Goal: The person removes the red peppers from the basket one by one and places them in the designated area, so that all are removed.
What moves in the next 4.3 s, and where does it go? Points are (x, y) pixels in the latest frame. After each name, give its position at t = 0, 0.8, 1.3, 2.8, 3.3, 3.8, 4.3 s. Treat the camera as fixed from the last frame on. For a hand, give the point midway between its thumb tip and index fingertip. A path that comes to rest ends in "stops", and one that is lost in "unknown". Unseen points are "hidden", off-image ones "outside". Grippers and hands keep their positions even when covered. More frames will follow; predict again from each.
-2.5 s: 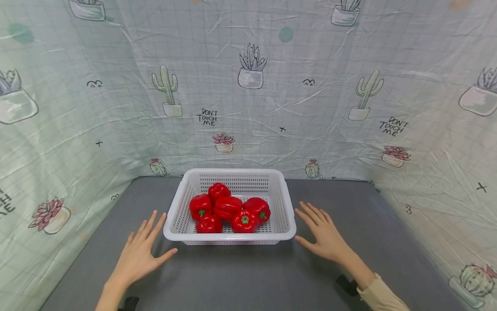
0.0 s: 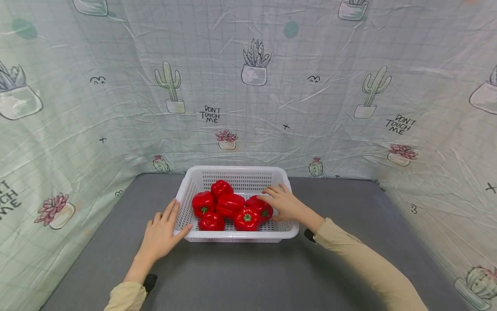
red bell pepper: (259, 208) (260, 208) (260, 207) (264, 204) (265, 202) (267, 200) (270, 199)

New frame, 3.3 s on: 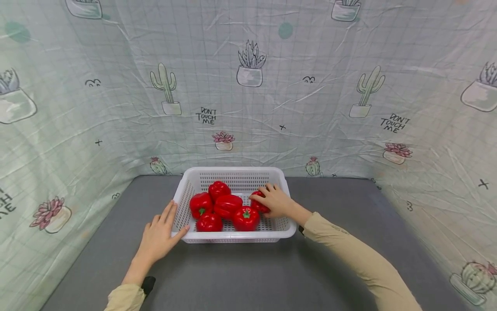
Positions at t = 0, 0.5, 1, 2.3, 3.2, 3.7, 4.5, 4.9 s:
red bell pepper: (262, 202) (264, 200) (267, 199) (285, 185) (301, 180) (304, 179) (304, 184) (304, 188)
right hand: (255, 209) (257, 207) (260, 207) (278, 189) (292, 182) (296, 180) (297, 183) (297, 185)

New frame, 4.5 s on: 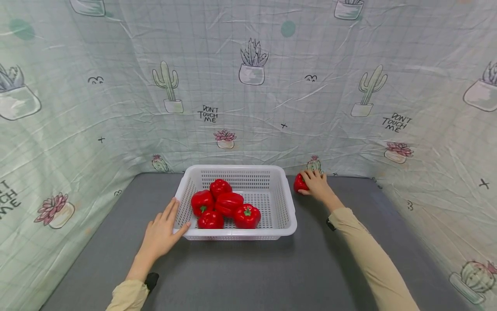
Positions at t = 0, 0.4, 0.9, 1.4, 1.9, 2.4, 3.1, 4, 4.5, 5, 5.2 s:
right hand: (298, 181) (298, 184) (297, 185) (299, 186) (298, 184) (294, 179) (272, 167) (227, 169) (223, 181) (220, 194) (219, 199)

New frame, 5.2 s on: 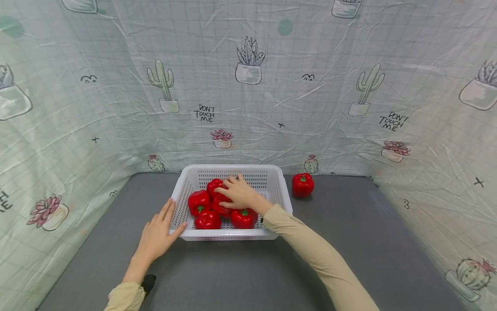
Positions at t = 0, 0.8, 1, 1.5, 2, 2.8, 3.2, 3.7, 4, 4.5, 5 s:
red bell pepper: (225, 204) (227, 206) (227, 205) (227, 200) (227, 196) (233, 192) (239, 188) (251, 190) (264, 191) (282, 192) (300, 189)
right hand: (216, 199) (219, 209) (220, 208) (222, 201) (222, 198) (227, 197) (230, 195) (243, 197) (256, 200) (276, 200) (295, 193)

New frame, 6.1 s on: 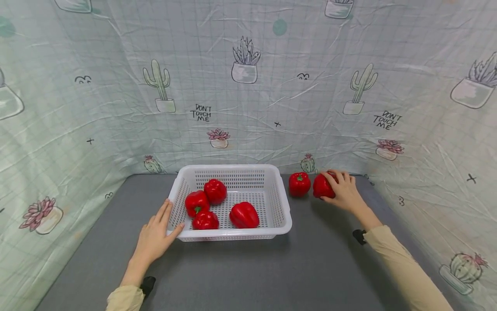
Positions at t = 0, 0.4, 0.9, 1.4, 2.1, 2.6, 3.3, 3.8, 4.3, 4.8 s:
right hand: (321, 186) (324, 185) (321, 183) (317, 183) (314, 183) (314, 185) (316, 182) (307, 184) (287, 194) (265, 206)

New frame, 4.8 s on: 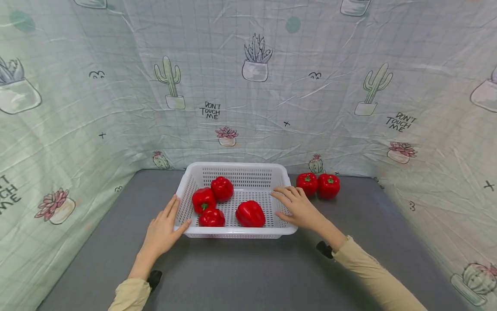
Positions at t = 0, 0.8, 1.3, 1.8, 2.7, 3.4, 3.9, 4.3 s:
red bell pepper: (250, 214) (250, 214) (250, 214) (249, 214) (248, 210) (253, 202) (263, 196) (273, 196)
right hand: (272, 205) (245, 209) (240, 210) (242, 213) (243, 213) (250, 209) (259, 204) (267, 205)

